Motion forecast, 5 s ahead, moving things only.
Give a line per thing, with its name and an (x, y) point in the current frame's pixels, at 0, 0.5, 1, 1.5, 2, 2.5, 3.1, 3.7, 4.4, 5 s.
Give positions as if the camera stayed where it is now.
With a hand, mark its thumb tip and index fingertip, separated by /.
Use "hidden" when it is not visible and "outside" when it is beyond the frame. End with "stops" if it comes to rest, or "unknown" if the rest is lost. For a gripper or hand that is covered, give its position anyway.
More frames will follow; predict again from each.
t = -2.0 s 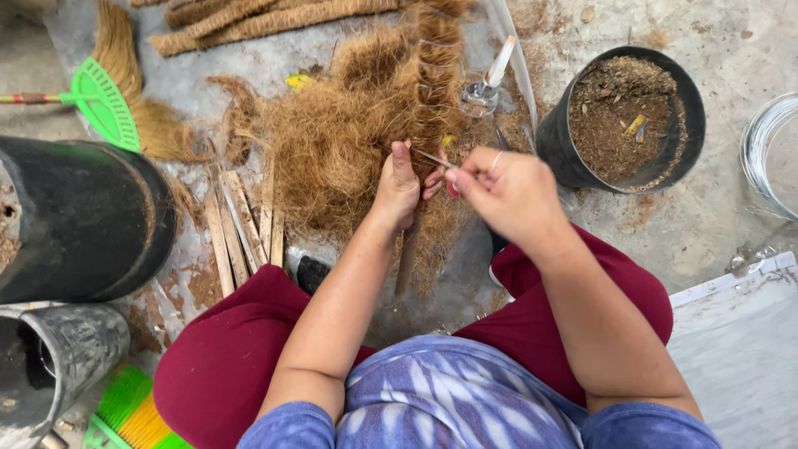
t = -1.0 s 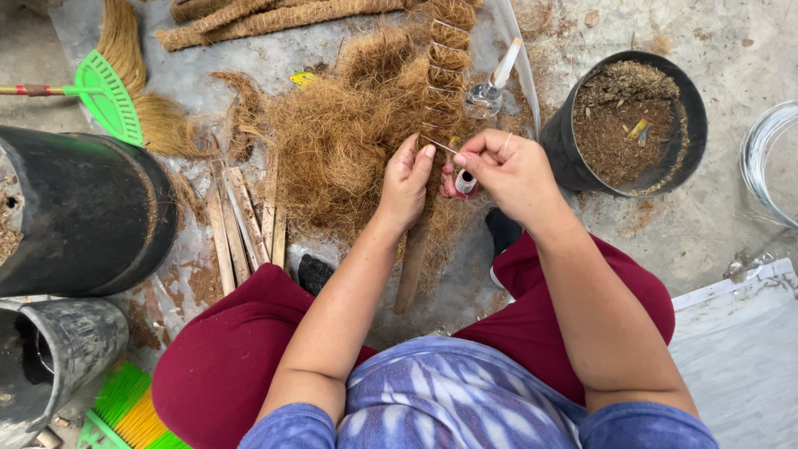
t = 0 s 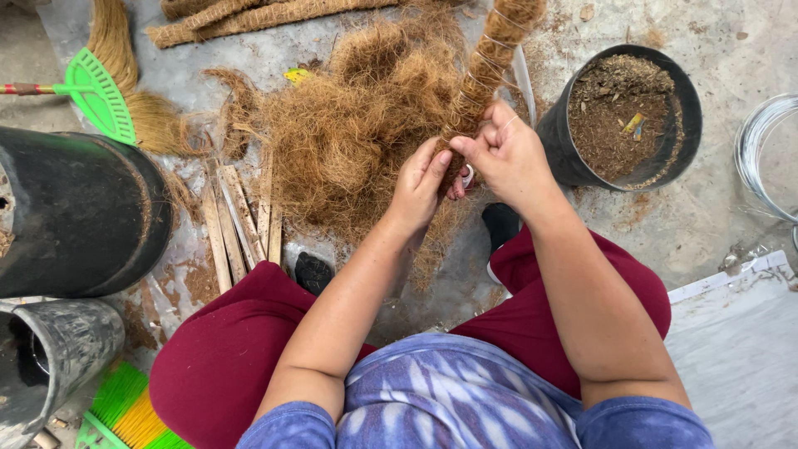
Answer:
coir-wrapped wooden pole: (473, 100) (459, 99) (486, 112) (443, 103) (459, 102) (462, 102) (461, 104) (467, 100) (509, 114) (573, 138)
left hand: (447, 152)/(460, 146) (434, 146)/(452, 145) (439, 156)/(465, 171) (431, 153)/(446, 145) (426, 151)/(449, 154) (422, 149)/(453, 161) (426, 146)/(450, 146) (429, 153)/(448, 153) (382, 171)/(379, 182) (342, 170)/(315, 158)
right hand: (453, 143)/(470, 124) (460, 156)/(464, 130) (453, 172)/(460, 133) (462, 166)/(469, 135) (456, 156)/(456, 137) (452, 168)/(442, 147) (451, 152)/(446, 144) (447, 153)/(443, 150) (491, 157)/(492, 152) (529, 186)/(544, 200)

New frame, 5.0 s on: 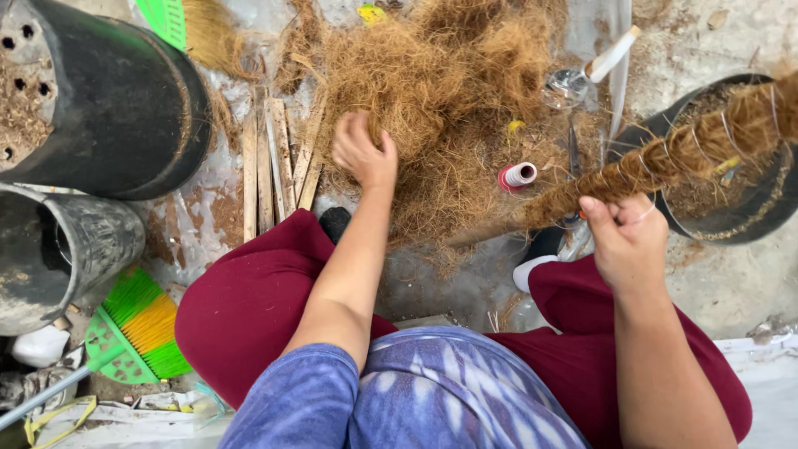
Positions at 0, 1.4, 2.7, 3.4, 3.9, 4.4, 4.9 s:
coir-wrapped wooden pole: (655, 165) (653, 154) (671, 144) (666, 162) (667, 172) (666, 166) (654, 162)
clump of loose coconut fiber: (389, 110) (389, 110) (416, 113) (406, 124) (425, 68) (411, 131) (397, 114)
left hand: (389, 128)/(365, 109) (435, 221)/(432, 201) (370, 82)/(378, 95) (394, 166)/(394, 112) (376, 75)/(377, 63) (384, 135)/(352, 145) (369, 123)/(335, 104)
right hand: (586, 202)/(596, 221) (588, 191)/(600, 197) (598, 185)/(611, 197) (584, 204)/(597, 197) (588, 208)/(597, 196) (585, 203)/(597, 187) (579, 202)/(592, 183)

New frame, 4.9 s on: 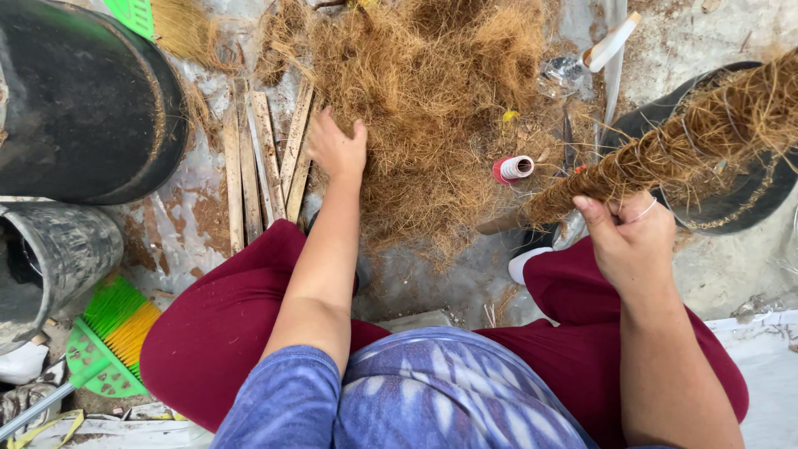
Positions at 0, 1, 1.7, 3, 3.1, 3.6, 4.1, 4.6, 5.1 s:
coir-wrapped wooden pole: (655, 155) (648, 133) (653, 123) (644, 134) (641, 134) (614, 115) (562, 92) (577, 75) (560, 84)
clump of loose coconut fiber: (393, 112) (397, 80) (397, 79) (389, 102) (392, 102) (412, 107) (478, 130) (439, 103) (462, 129)
left hand: (357, 115)/(320, 95) (389, 106)/(355, 75) (364, 67)/(366, 66) (374, 134)/(356, 144) (374, 121)/(345, 113) (406, 104)/(383, 74) (458, 155)/(453, 127) (393, 103)/(391, 94) (459, 169)/(455, 109)
right hand: (579, 196)/(590, 176) (568, 189)/(579, 171) (565, 192)/(579, 181) (568, 191)/(580, 174) (567, 192)/(581, 177) (547, 190)/(565, 180) (502, 184)/(506, 159) (503, 165)/(505, 155) (504, 164)/(502, 155)

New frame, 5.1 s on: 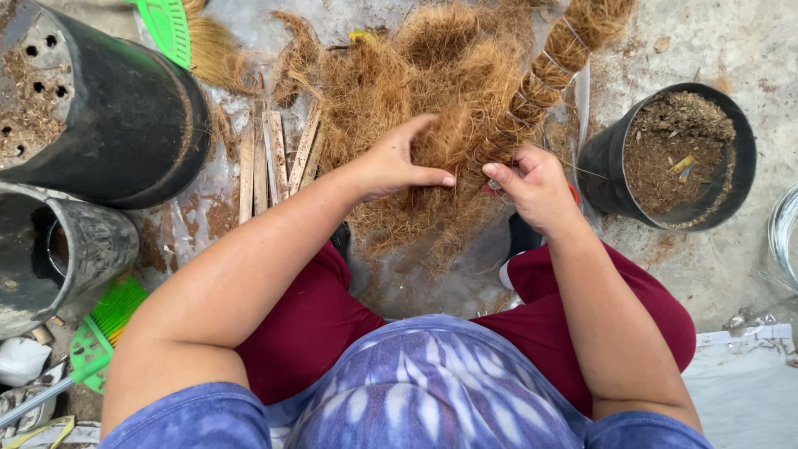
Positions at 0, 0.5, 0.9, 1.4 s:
clump of loose coconut fiber: (451, 140) (419, 132) (342, 88) (94, 26)
left hand: (449, 172)/(445, 123) (379, 122)/(386, 115) (275, 47)/(269, 36) outside
right hand: (489, 169)/(488, 163) (493, 166)/(499, 168) (519, 159)/(545, 169) (521, 155)/(548, 166)

